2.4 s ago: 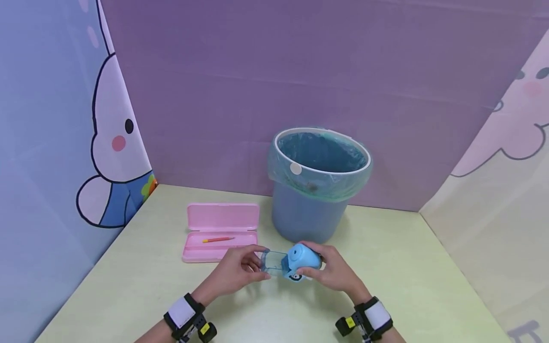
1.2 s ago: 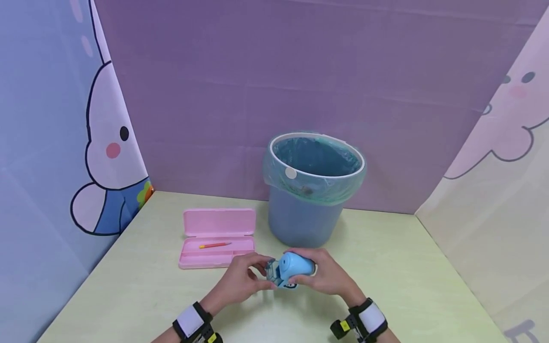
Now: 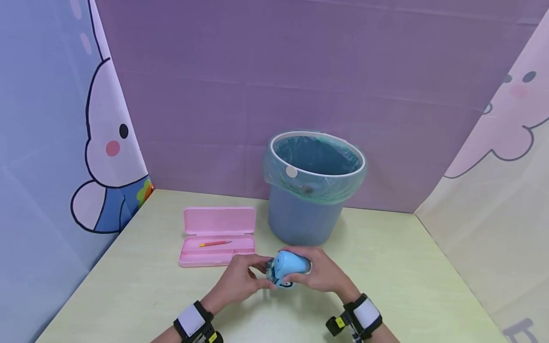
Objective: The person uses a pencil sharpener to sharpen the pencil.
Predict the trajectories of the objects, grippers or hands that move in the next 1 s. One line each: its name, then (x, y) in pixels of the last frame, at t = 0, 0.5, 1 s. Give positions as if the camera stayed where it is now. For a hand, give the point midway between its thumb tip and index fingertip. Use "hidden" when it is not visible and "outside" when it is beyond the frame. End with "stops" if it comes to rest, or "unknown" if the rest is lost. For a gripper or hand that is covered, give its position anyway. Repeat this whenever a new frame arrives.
blue pencil sharpener: (288, 269) (287, 269) (286, 280)
left hand: (273, 267) (275, 270) (275, 281)
right hand: (279, 261) (276, 262) (275, 273)

